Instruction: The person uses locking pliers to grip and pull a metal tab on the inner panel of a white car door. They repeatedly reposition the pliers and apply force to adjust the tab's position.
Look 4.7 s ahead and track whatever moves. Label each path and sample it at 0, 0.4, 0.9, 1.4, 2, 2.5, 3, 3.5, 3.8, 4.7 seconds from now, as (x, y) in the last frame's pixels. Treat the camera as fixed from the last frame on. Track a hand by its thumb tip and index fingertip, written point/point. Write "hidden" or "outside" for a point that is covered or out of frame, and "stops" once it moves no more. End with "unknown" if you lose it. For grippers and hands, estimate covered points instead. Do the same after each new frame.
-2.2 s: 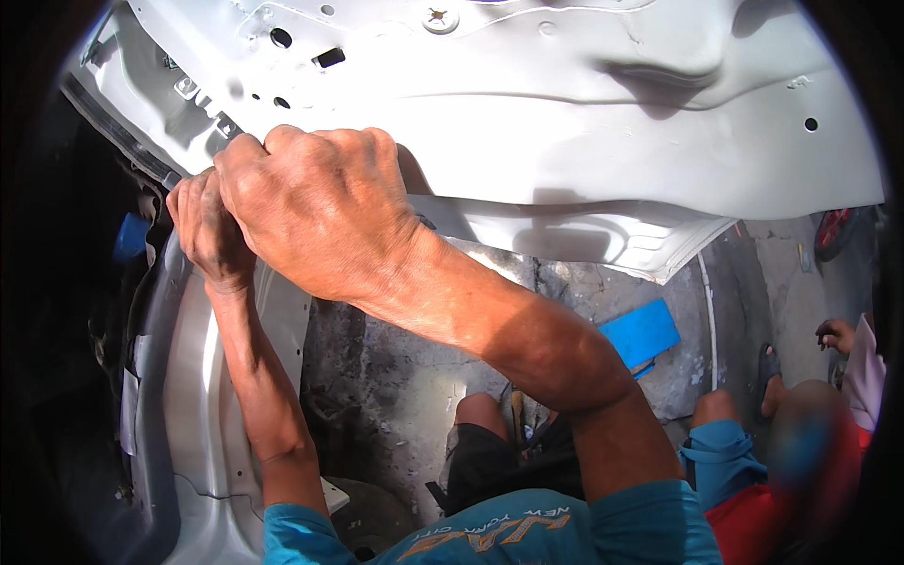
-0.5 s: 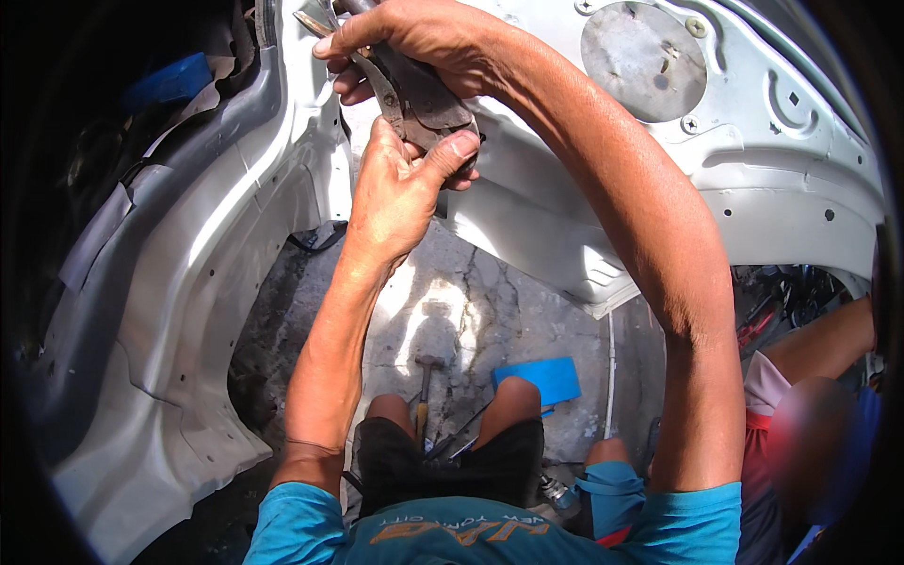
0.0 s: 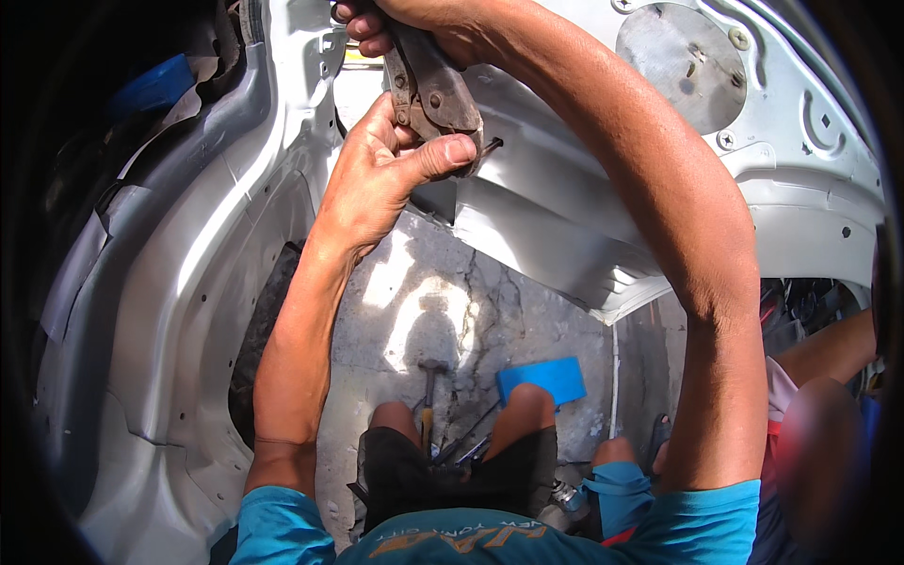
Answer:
locking pliers: (428, 78) (460, 96) (451, 86) (460, 83) (491, 96) (577, 123) (589, 152) (586, 180) (573, 216) (548, 221)
left hand: (476, 146)/(449, 111) (504, 182)/(399, 94) (481, 183)/(393, 90) (490, 175)/(393, 96) (486, 180)/(384, 98) (487, 181)/(400, 91) (499, 169)/(440, 73) (493, 182)/(402, 93) (503, 192)/(408, 102) (487, 178)/(494, 173)
right hand: outside/(333, 5) outside outside outside outside (650, 45)/outside (794, 128)/(727, 70) (668, 228)/(663, 162) (627, 275)/(646, 222) (565, 272)/(580, 249)

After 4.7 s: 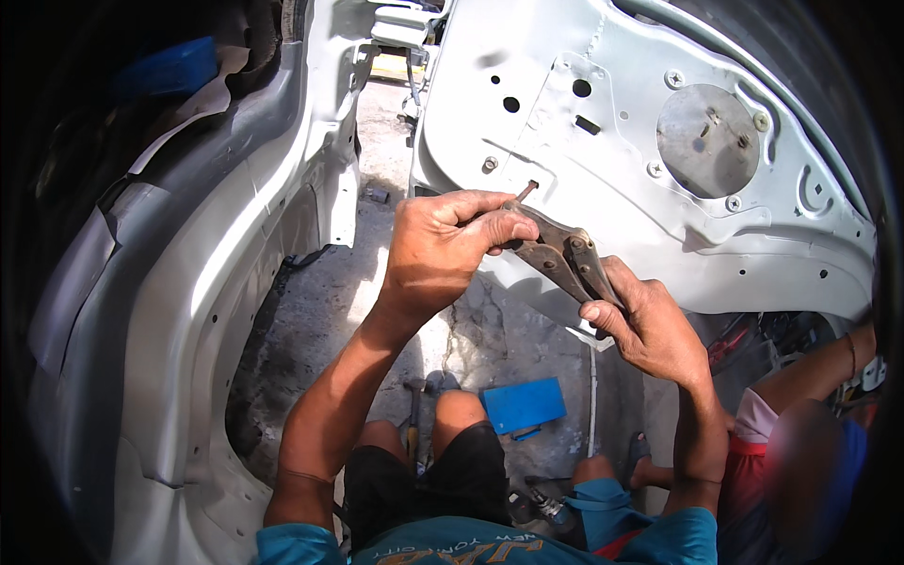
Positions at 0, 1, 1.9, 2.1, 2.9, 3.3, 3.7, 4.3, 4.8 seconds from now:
locking pliers: (568, 263) (522, 276) (491, 266) (491, 241) (480, 227) (475, 220) (488, 225) (501, 214) (501, 216)
hammer with yellow grip: (414, 420) (414, 420) (414, 420) (414, 420) (413, 422) (409, 424) (485, 400) (507, 333) (515, 311)
left hand: (521, 220)/(522, 213) (527, 228)/(524, 210) (529, 232)/(523, 207) (524, 249)/(503, 200) (457, 350)/(428, 310) (485, 254)/(452, 214) (488, 250)/(463, 212) (483, 249)/(474, 232) (489, 246)/(469, 213)
right hand: (579, 309)/(589, 287) (502, 294)/(505, 298) (453, 268)/(433, 278) (445, 265)/(443, 255) (404, 435)/(417, 435) (403, 441)/(411, 434) (454, 442)/(463, 449) (523, 386)/(550, 370) (528, 363)/(554, 366)

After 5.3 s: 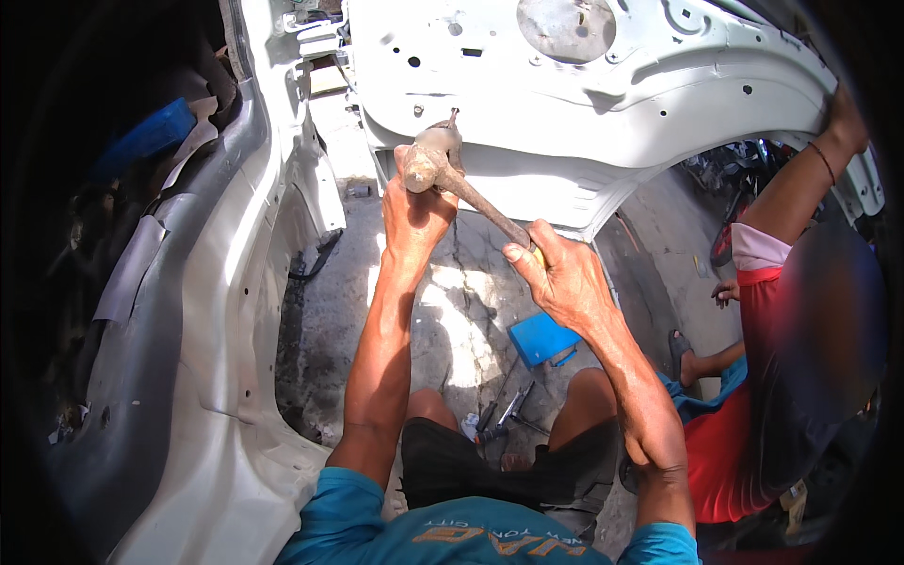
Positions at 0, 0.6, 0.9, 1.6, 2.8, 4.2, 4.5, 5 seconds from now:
locking pliers: (445, 144) (438, 159) (438, 161) (437, 170) (450, 152) (351, 154) (351, 138) (350, 108)
hammer with yellow grip: (477, 203) (517, 261) (513, 339) (487, 319) hidden hidden hidden hidden
left hand: (452, 171)/(424, 151) (446, 181)/(415, 158) (444, 178)/(414, 159) (449, 178)/(416, 162) (407, 184)/(385, 160) (320, 138)/(324, 143) (319, 116)/(320, 126) (324, 76)/(323, 90)
right hand: (506, 250)/(535, 250) (535, 297)/(552, 299) (522, 356)/(529, 349) (494, 231)/(494, 213) (357, 114)/(386, 129) (357, 104)/(390, 124) (363, 98)/(387, 116) (374, 90)/(391, 103)

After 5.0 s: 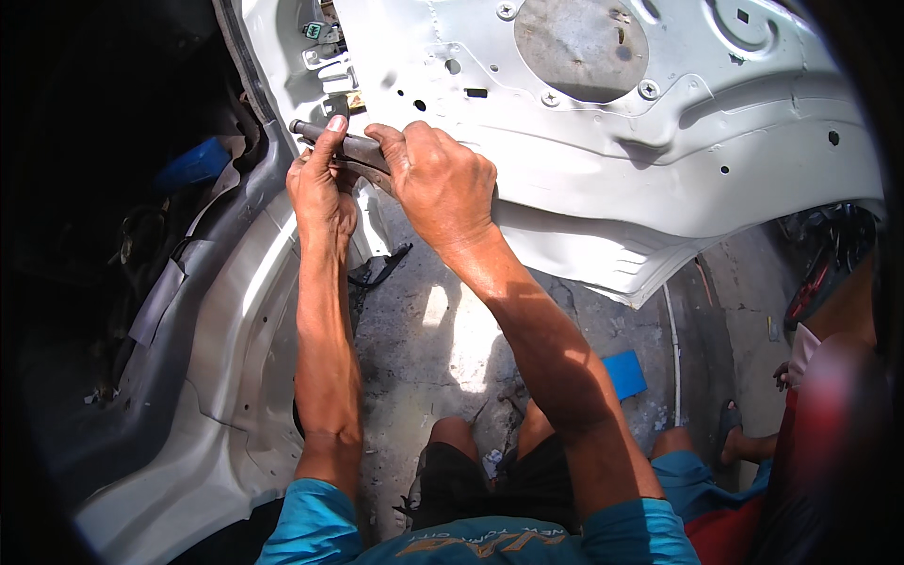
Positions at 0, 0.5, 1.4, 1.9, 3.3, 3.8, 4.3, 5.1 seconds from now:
locking pliers: (362, 155) (363, 132) (393, 92) (414, 94) (433, 119) (450, 133) (466, 146) (518, 129)
left hand: (337, 121)/(341, 133) (347, 91)/(332, 96) (414, 51)/(349, 29) (412, 17)/(349, 22) (451, 8)/outside (512, 10)/outside (555, 38)/(528, 1) (595, 98)/(569, 19)
right hand: (377, 139)/(401, 151) (385, 128)/(410, 143) (422, 111)/(436, 139) (427, 118)/(441, 127) (427, 189)/(428, 216) (424, 192)/(419, 203) (421, 191)/(416, 195) (428, 192)/(421, 202)

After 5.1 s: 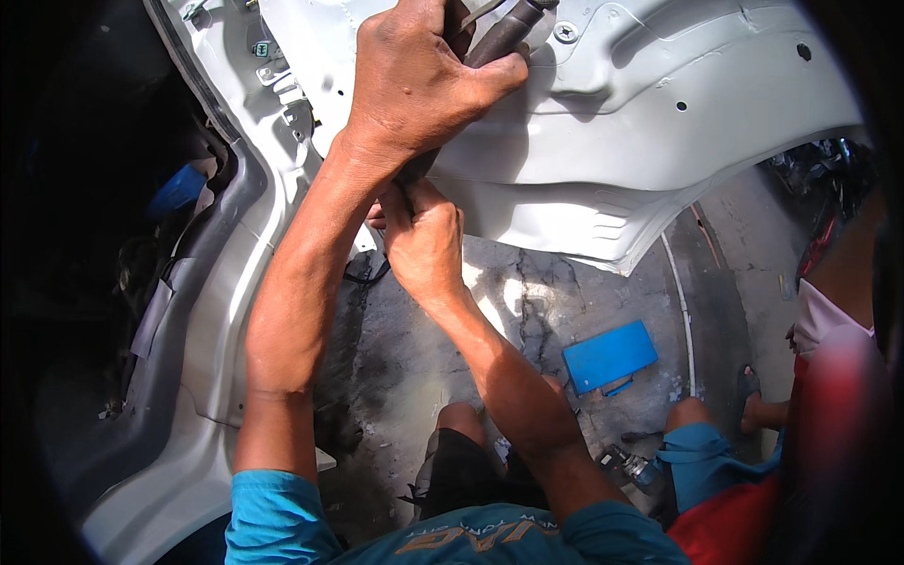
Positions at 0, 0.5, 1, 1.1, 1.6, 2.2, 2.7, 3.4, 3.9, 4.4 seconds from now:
locking pliers: (449, 106) (453, 89) (452, 111) (451, 112) (453, 118) (473, 135) (478, 139) (488, 181) (482, 190) (479, 212)
left hand: (515, 57)/outside outside (350, 93)/(338, 81) (373, 142)/(367, 132) (400, 165)/(415, 158) (392, 160)/(413, 152) (400, 166)/(420, 155) (413, 168)/(423, 151) stops
right hand: (378, 184)/(377, 194) (523, 48)/outside (516, 69)/(455, 27) (521, 60)/(463, 29) (537, 65)/(396, 81) (572, 117)/(449, 89) (586, 127)/(461, 94) (569, 216)/(508, 152) (524, 234)/(542, 206) (497, 245)/(520, 243)

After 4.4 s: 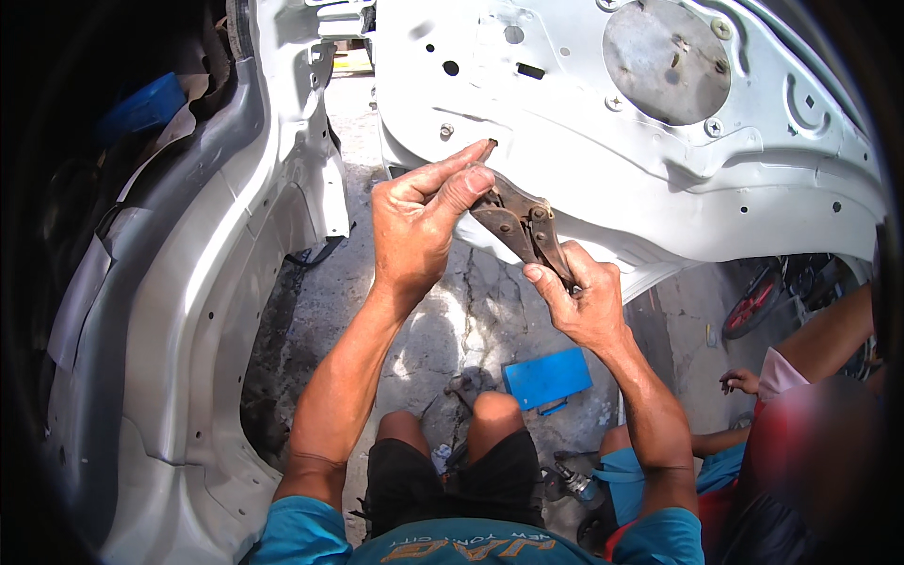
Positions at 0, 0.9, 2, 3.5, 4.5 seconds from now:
locking pliers: (527, 233) (484, 234) (454, 212) (439, 181) hidden
left hand: (485, 171)/(483, 148) (489, 177)/(481, 148) (488, 186)/(402, 102) (486, 185)/(447, 183) (470, 196)/(429, 160)
right hand: (526, 269)/(543, 270) (457, 258)/(463, 250) (384, 223)/(410, 193) (358, 209)/(359, 193) (358, 189)/(414, 162)

